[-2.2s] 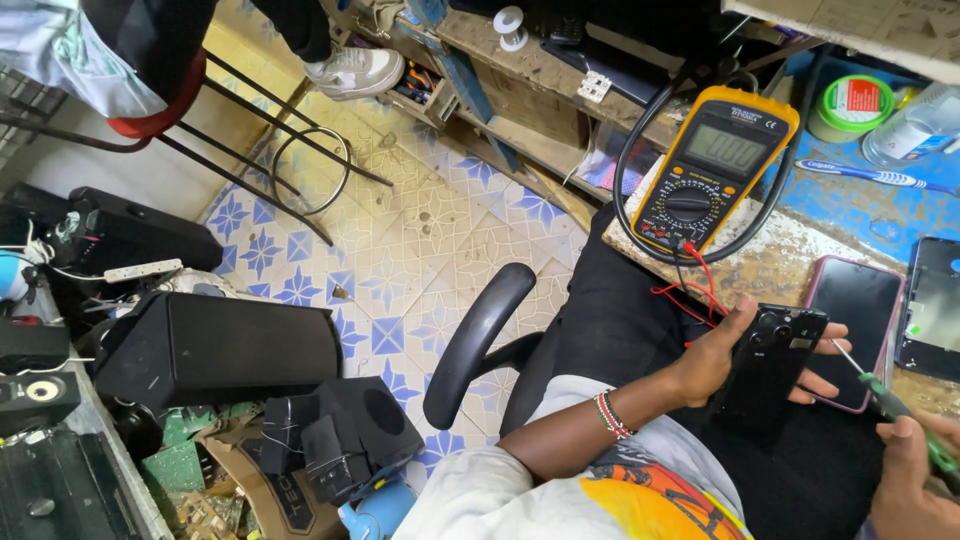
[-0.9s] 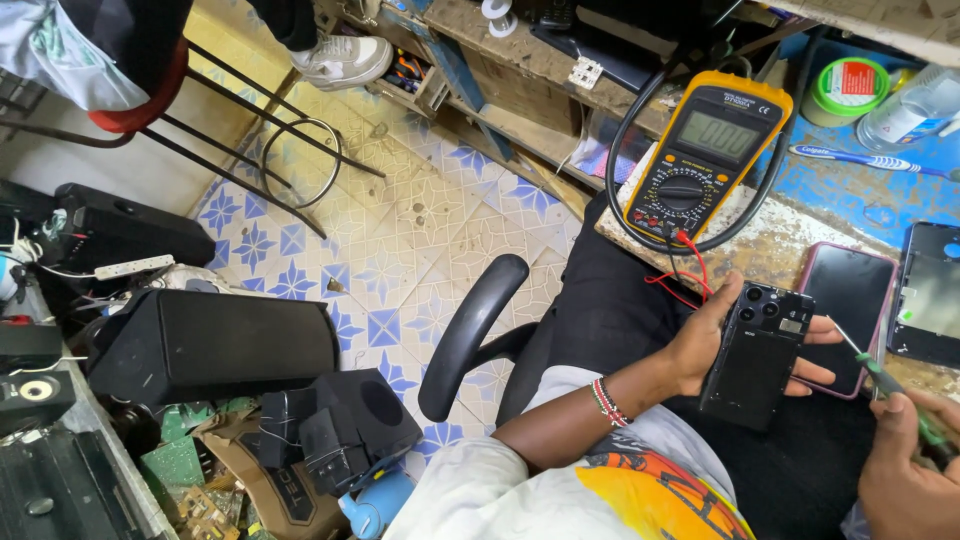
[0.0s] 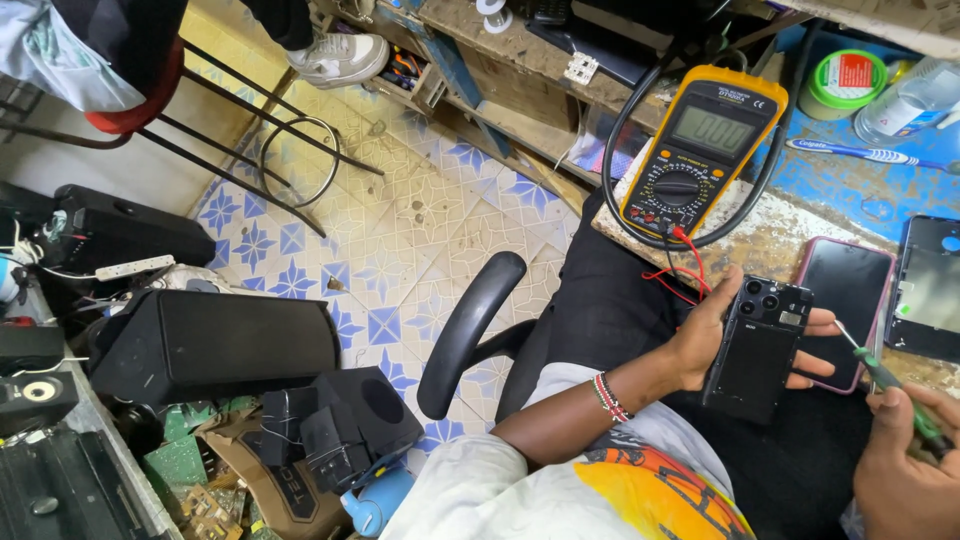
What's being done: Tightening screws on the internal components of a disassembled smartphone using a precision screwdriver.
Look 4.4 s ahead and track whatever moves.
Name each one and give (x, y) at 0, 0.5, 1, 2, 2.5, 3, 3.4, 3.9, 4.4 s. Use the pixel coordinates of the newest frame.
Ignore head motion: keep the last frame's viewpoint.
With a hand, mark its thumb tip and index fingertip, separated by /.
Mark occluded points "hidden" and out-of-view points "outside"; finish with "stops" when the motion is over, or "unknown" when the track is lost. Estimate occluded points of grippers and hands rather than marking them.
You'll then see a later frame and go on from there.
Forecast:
black smartphone without back cover: (756, 349) (754, 348) (751, 346) (734, 339) (743, 339) (757, 327) (753, 320) (755, 318) (755, 312)
green precision screwdriver: (885, 376) (885, 374) (883, 374) (839, 388) (823, 384) (814, 382) (807, 376) (812, 377) (803, 379)
left hand: (734, 268)/(830, 318) (731, 267)/(826, 314) (727, 265)/(821, 314) (714, 266)/(802, 301) (731, 275)/(808, 305) (750, 284)/(801, 298) (742, 280)/(795, 293) stops
right hand: (889, 384)/(905, 391) (882, 380)/(897, 397) (898, 383)/(907, 395) (867, 410)/(869, 405) (845, 406)/(851, 398) (849, 396)/(844, 397) (820, 403)/(836, 381) (822, 402)/(854, 379) (840, 397)/(821, 426)

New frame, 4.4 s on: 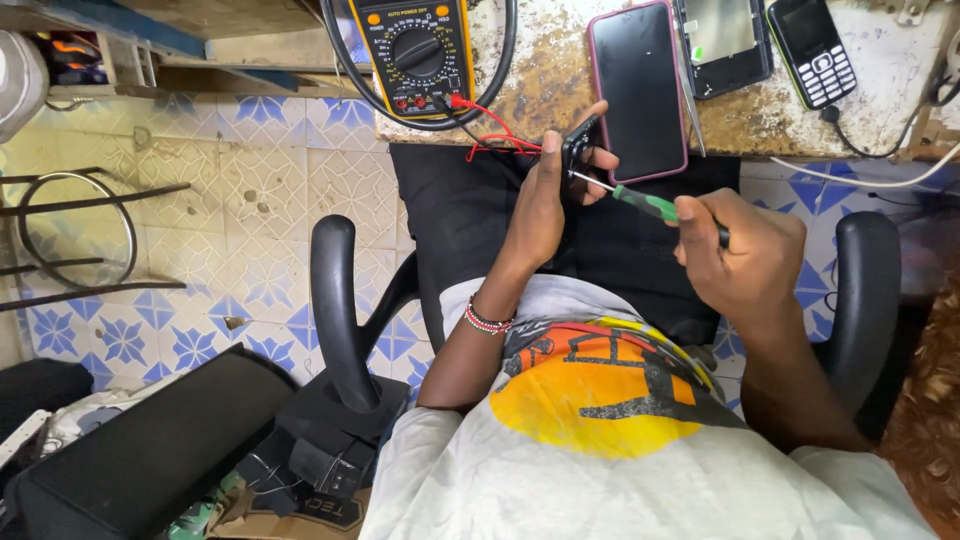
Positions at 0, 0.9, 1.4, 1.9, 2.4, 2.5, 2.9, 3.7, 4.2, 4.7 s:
black smartphone without back cover: (579, 156) (558, 182) (556, 186) (559, 194) (559, 195) (560, 195) (564, 200) (565, 201) (566, 195) (553, 164)
green precision screwdriver: (648, 204) (724, 118) (708, 110) (702, 159) (703, 167) (701, 173) (704, 182) (663, 210) (683, 210) (632, 279)
left hand: (548, 133)/(603, 106) (514, 128)/(589, 105) (487, 127)/(604, 112) (481, 132)/(612, 112) (488, 135)/(617, 120) (490, 137)/(620, 123) (492, 130)/(612, 102) (503, 129)/(622, 116) (505, 144)/(615, 114) (503, 118)/(591, 91)
right hand: (684, 208)/(683, 238) (725, 128)/(746, 117) (712, 123)/(728, 109) (712, 174)/(731, 161) (721, 177)/(726, 183) (724, 179)/(718, 190) (726, 186)/(724, 195) (679, 221)/(684, 217) (701, 226)/(715, 211) (656, 287)/(654, 282)

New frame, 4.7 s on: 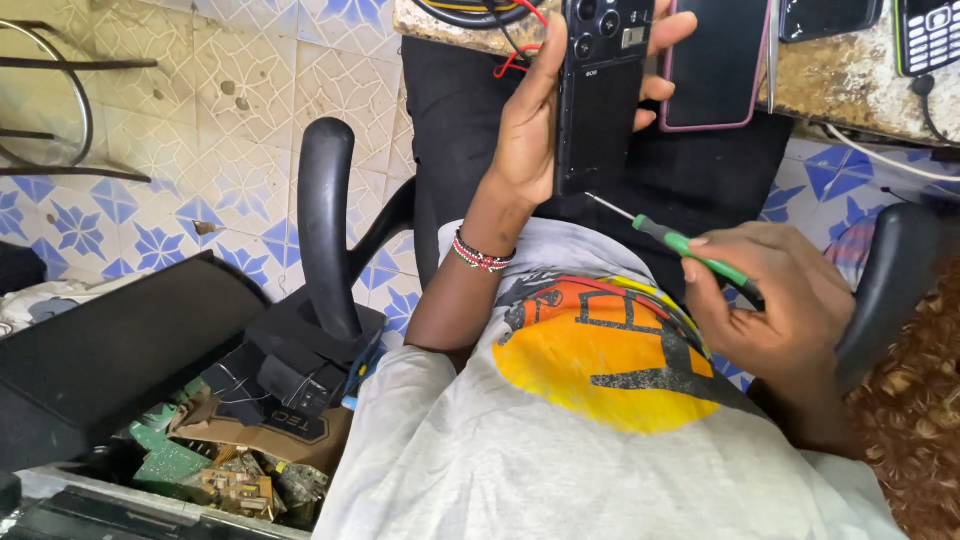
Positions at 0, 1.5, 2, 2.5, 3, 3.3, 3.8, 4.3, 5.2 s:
black smartphone without back cover: (600, 93) (592, 81) (590, 83) (592, 79) (591, 81) (583, 92) (594, 81) (608, 77) outside
green precision screwdriver: (670, 240) (635, 232) (634, 231) (633, 232) (634, 229) (836, 135) (884, 82) (859, 80) (907, 81)
left hand: (555, 22)/(662, 8) (566, 21)/(652, 20) (563, 19)/(647, 24) (570, 22)/(646, 22) (569, 15)/(645, 16) (540, 35)/outside (548, 27)/(653, 19) (566, 31)/(680, 45) outside
right hand: (695, 253)/(697, 247) (649, 262)/(668, 232) (676, 238)/(684, 265) (648, 253)/(666, 230) (657, 243)/(662, 235) (877, 147)/(871, 150) (888, 100)/(911, 82) (857, 95)/(882, 81) (959, 78)/(914, 100)

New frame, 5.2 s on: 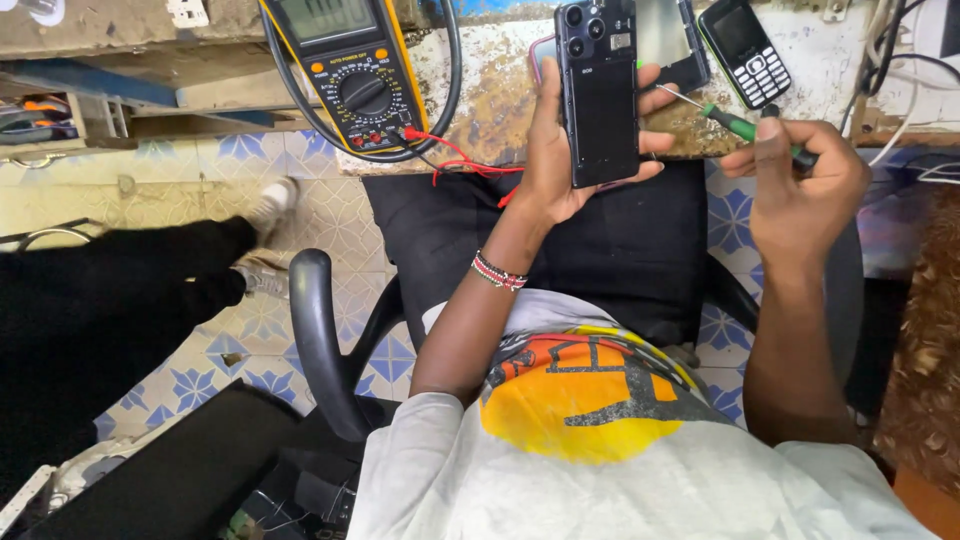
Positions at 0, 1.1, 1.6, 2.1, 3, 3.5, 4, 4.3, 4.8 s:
black smartphone without back cover: (598, 90) (600, 94) (593, 96) (590, 101) (543, 123) (524, 135) (517, 132) (510, 121) (507, 120)
green precision screwdriver: (735, 125) (735, 128) (731, 129) (728, 131) (681, 196) (622, 239) (615, 234) stops
left hand: (546, 64)/(655, 73) (545, 67)/(664, 76) (536, 70)/(659, 75) (534, 76)/(654, 76) (481, 102)/(593, 77) (465, 115)/(565, 80) (468, 125)/(550, 80) (484, 121)/(549, 76) (471, 118)/(552, 74)
right hand: (766, 117)/(752, 135) (758, 128)/(758, 135) (748, 141)/(757, 128) (744, 142)/(754, 127) (700, 201)/(713, 189) (639, 247)/(640, 238) (631, 255)/(639, 229) (637, 254)/(634, 227) (630, 258)/(631, 229)

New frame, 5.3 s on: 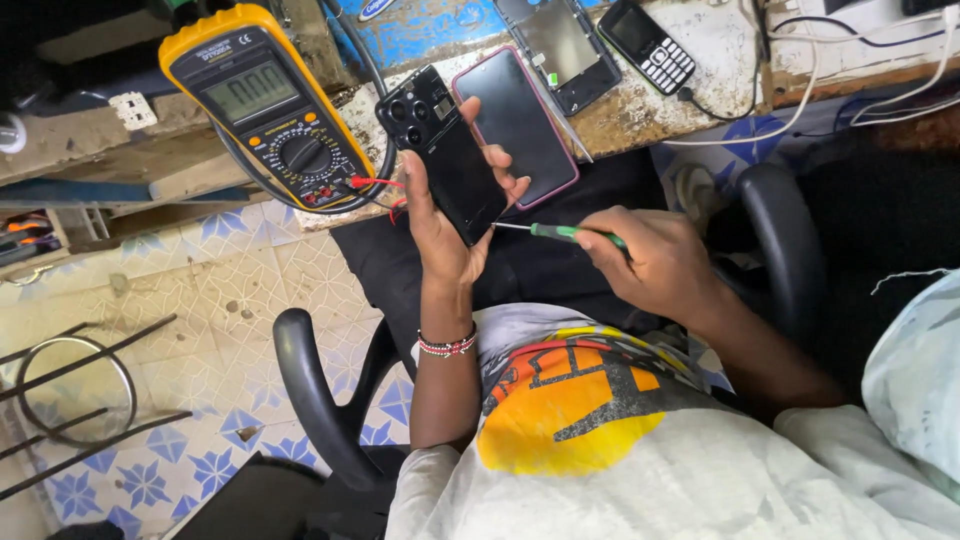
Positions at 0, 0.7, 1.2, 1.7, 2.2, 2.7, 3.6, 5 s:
black smartphone without back cover: (444, 153) (444, 158) (455, 165) (468, 164) (460, 168) (464, 170) (447, 174) (432, 186)
green precision screwdriver: (559, 233) (558, 231) (639, 109) (621, 144) (623, 151) (624, 162) (592, 232) (570, 233)
left hand: (406, 156)/(475, 103) (409, 156)/(475, 110) (400, 163)/(503, 123) (404, 166)/(529, 118) (396, 174)/(527, 125) (404, 180)/(520, 120) (388, 180)/(497, 123) (380, 197)/(480, 141)
right hand: (585, 239)/(584, 232) (577, 231)/(580, 233) (648, 116)/(656, 102) (634, 151)/(649, 136) (640, 158)/(654, 143) (642, 172)/(654, 155) (616, 235)/(614, 227) (597, 232)/(608, 240)

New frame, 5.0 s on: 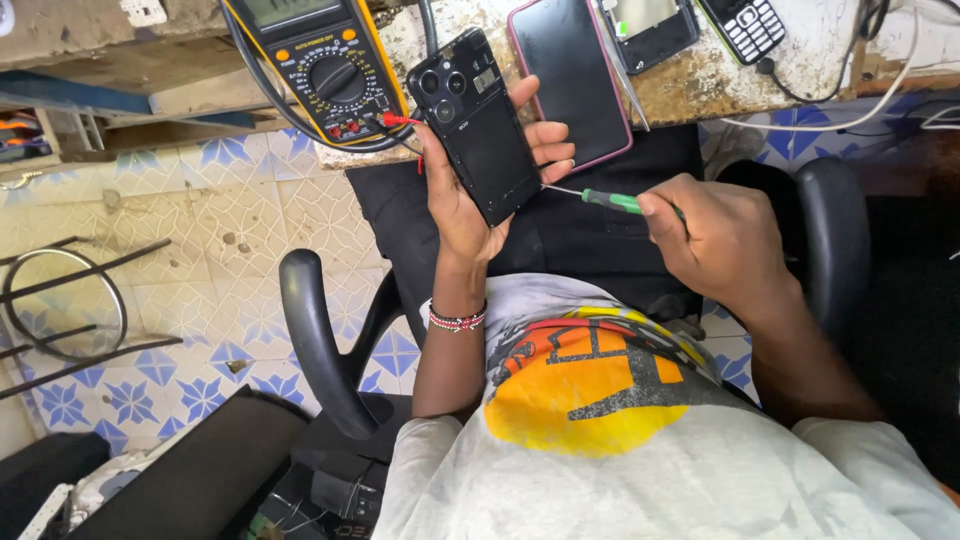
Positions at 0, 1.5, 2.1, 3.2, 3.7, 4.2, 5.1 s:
black smartphone without back cover: (474, 127) (473, 131) (492, 146) (497, 153) (503, 157) (492, 150) (487, 146)
green precision screwdriver: (615, 201) (706, 43) (714, 102) (731, 127) (732, 127) (724, 128) (720, 114)
left hand: (416, 133)/(533, 83) (412, 132)/(533, 88) (425, 137)/(563, 111) (429, 144)/(575, 126) (433, 145)/(582, 136) (427, 141)/(568, 118) (420, 132)/(558, 111)
right hand: (648, 203)/(654, 214) (680, 64)/(676, 50) (654, 100)/(640, 111) (670, 115)/(655, 129) (670, 117)/(658, 130) (667, 118)/(654, 130) (668, 108)/(660, 111)

